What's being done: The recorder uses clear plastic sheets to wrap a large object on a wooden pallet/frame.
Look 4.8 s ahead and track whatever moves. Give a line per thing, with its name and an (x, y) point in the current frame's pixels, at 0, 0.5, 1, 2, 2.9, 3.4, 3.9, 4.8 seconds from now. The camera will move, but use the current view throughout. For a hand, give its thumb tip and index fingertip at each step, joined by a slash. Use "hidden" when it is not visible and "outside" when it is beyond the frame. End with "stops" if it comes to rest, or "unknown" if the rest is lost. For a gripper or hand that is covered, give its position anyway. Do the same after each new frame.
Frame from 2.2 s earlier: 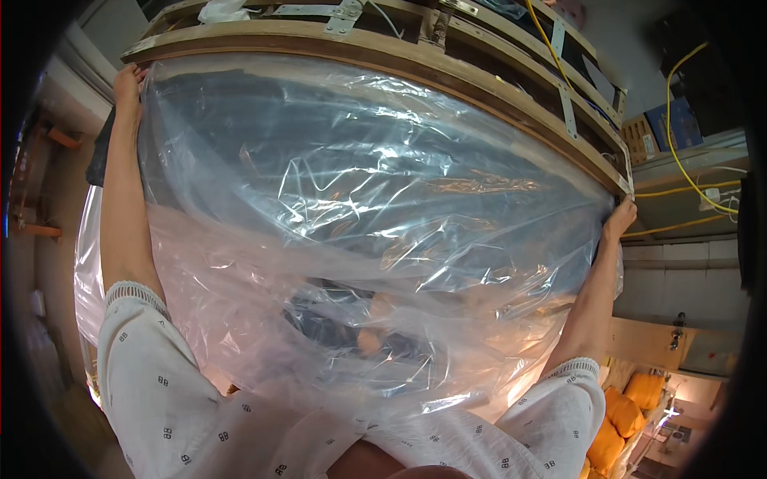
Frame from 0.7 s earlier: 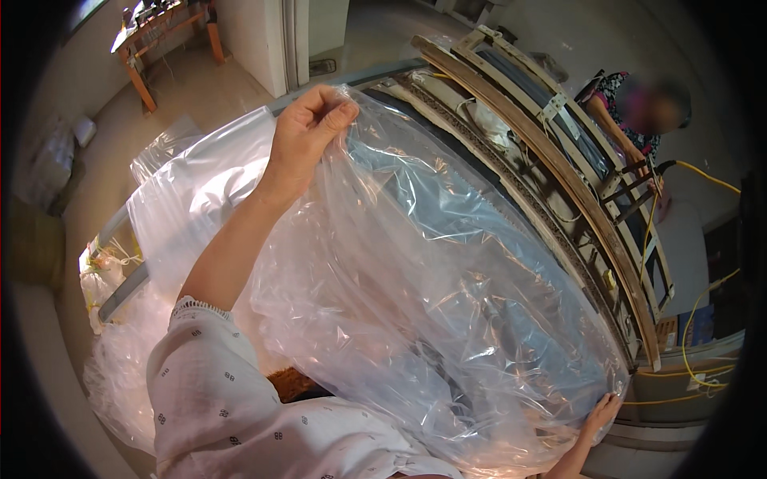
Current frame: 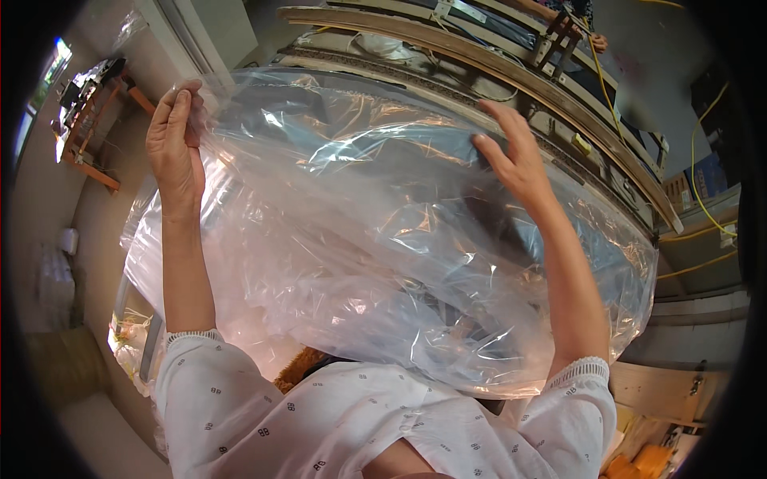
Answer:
large clear plastic sheet: (401, 234) (423, 228) (465, 247) (468, 235) (429, 235) (466, 278) (509, 310) (550, 333)
left hand: (182, 100)/(186, 83) (299, 35)/(307, 34) (426, 82)/(423, 82) (409, 73)/(402, 74) (360, 81)/(367, 88) (210, 91)/(208, 86) (269, 78)/(270, 68) (474, 158)/(466, 153)
right hand: (483, 136)/(492, 102) (502, 59)/(497, 63) (526, 135)/(527, 139) (551, 133)/(558, 147) (555, 190)/(567, 195) (595, 275)/(615, 255) (611, 353)/(618, 341) (622, 366)/(623, 344)

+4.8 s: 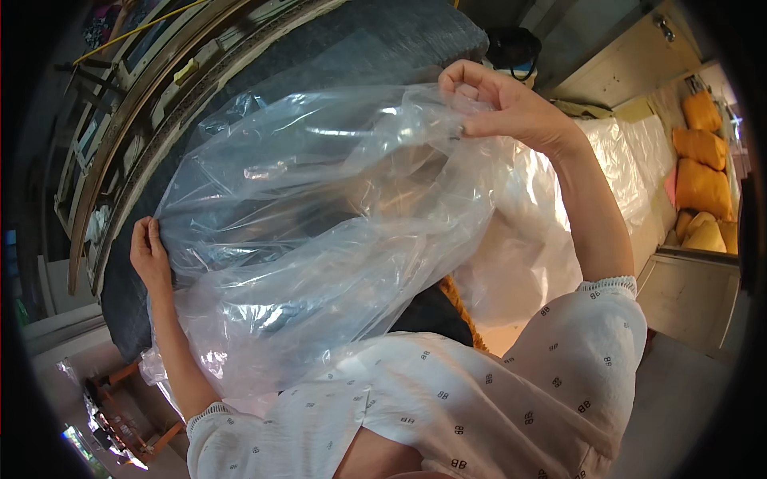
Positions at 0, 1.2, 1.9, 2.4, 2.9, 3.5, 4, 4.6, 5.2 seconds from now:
large clear plastic sheet: (330, 228) (306, 217) (278, 215) (291, 249) (244, 252) (244, 225) (239, 217) (228, 221) (226, 288)
left hand: (152, 222)/(151, 223) (155, 225)/(155, 225) (144, 270)/(144, 275) (188, 334)/(186, 335) (131, 332)/(132, 327) (110, 219)/(113, 218) (115, 220)/(117, 232) (105, 243)/(111, 244) (114, 251)/(95, 231)
right hand: (470, 141)/(446, 107) (420, 51)/(411, 52) (349, 41)/(367, 40) (304, 59)/(306, 43) (259, 12)/(264, 12) (292, 11)/(300, 8) outside (300, 13)/(328, 13) (272, 121)/(282, 137)

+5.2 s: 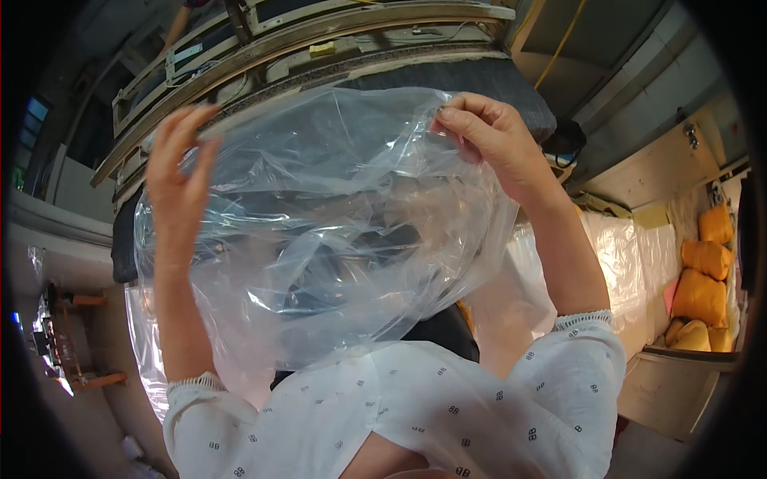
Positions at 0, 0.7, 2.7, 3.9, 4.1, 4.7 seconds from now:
large clear plastic sheet: (330, 228) (371, 265) (357, 219) (277, 252) (292, 242) (341, 238)
left hand: (211, 150)/(205, 119) (434, 185)/(445, 159) (154, 335)/(157, 331) (114, 219)/(114, 220) (108, 231)/(106, 231) (111, 224)/(111, 225)
right hand: (446, 116)/(439, 131) (455, 183)/(438, 184) (520, 98)/(528, 84) (347, 291)/(341, 254) (349, 254)/(339, 254) (493, 281)/(493, 266)

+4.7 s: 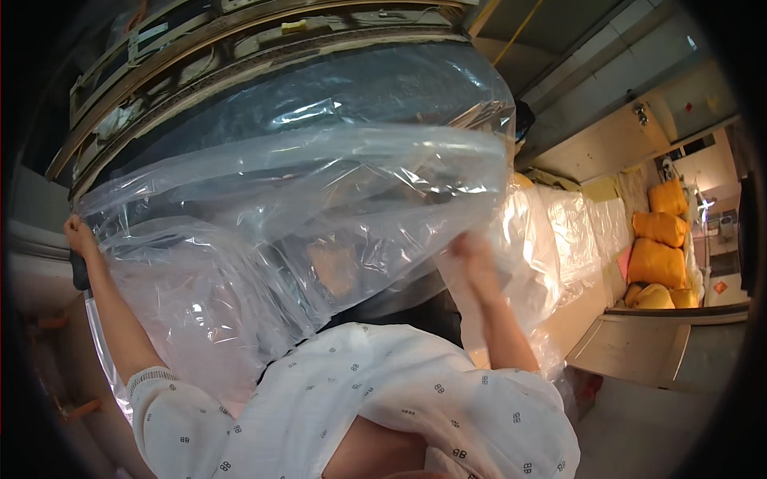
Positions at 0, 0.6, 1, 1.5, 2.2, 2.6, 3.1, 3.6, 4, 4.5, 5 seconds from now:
large clear plastic sheet: (318, 210) (331, 184) (323, 185) (295, 197) (253, 192) (255, 195) (266, 192) (256, 193) (243, 187) (199, 204) (210, 218)
left hand: (73, 213)/(72, 215) (71, 256)/(68, 259) (70, 261)/(68, 266) (41, 325)/(42, 317) (70, 207)/(71, 208) (83, 185)/(85, 184) (81, 177)/(82, 178) (76, 185)/(80, 187) (69, 192)/(74, 195) (42, 238)/(49, 230) (56, 278)/(55, 269)
right hand: (469, 245)/(468, 232) (499, 77)/(521, 73) (502, 85)/(512, 90) (428, 78)/(428, 70) (484, 39)/(487, 36) (474, 38)/(479, 39) (472, 31)/(477, 35) (480, 36)/(489, 42) (484, 26)/(488, 35) (483, 59)/(490, 46) (458, 77)/(462, 58)

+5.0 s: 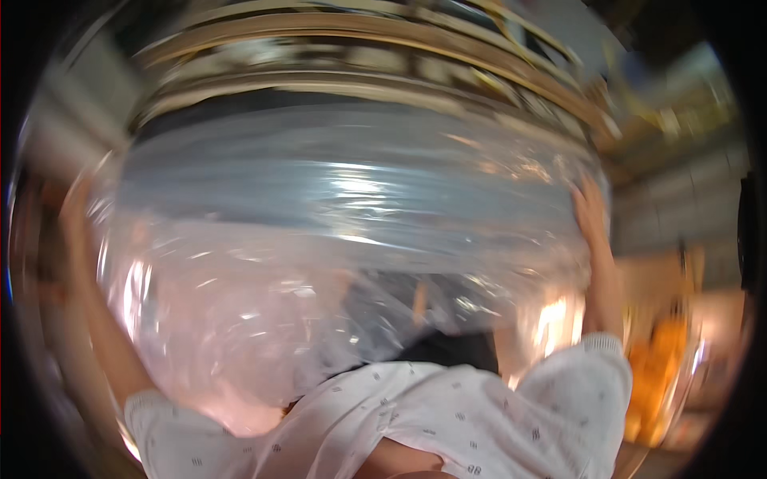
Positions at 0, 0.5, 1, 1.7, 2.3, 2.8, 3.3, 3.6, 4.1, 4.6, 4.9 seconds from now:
large clear plastic sheet: (348, 234) (534, 241) (557, 225) (547, 245) (557, 245) (470, 195) (487, 174) (497, 171) (498, 233) (417, 255) (389, 268)
left hand: (82, 184)/(83, 172) (262, 127)/(261, 112) (301, 123)/(293, 127) (156, 246)/(152, 242) (145, 143)/(152, 137) (229, 70)/(227, 72) (227, 75)/(217, 84) (220, 73)/(213, 77) (211, 157)/(209, 153) (234, 295)/(230, 284) (281, 266)/(284, 257)
right hand: (574, 189)/(581, 172) (558, 207)/(582, 188) (591, 184)/(590, 185) (550, 162)/(551, 161) (575, 128)/(573, 127) (554, 127)/(556, 129) (560, 132)/(568, 135) (566, 130)/(571, 136) (532, 178)/(532, 158) (545, 186)/(542, 165) (555, 182)/(551, 161)

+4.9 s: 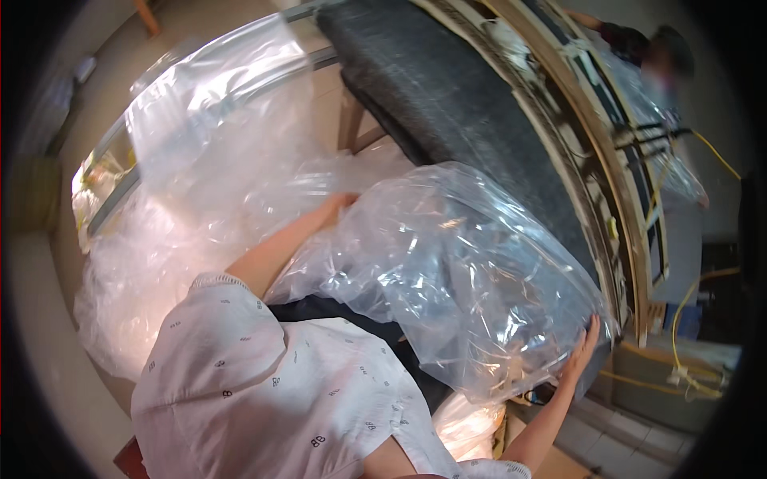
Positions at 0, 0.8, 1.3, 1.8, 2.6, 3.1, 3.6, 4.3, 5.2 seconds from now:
large clear plastic sheet: (216, 102) (210, 116) (203, 122) (154, 181) (325, 395) (534, 369) (509, 442) (559, 441) (576, 390)
left hand: (356, 197)/(364, 194) (242, 91)/(235, 93) (203, 77)/(206, 83) (313, 245)/(317, 238) (420, 367)/(450, 374) (574, 443)/(583, 432) (564, 467)/(570, 461) (609, 358)/(624, 368) (679, 183)/(685, 170)
right hand: (585, 332)/(594, 316) (587, 327)/(597, 313) (619, 294)/(622, 279) (350, 167)/(348, 144) (369, 182)/(369, 162) outside/(519, 469) outside (588, 468)/(590, 470) (569, 474)/(567, 477)

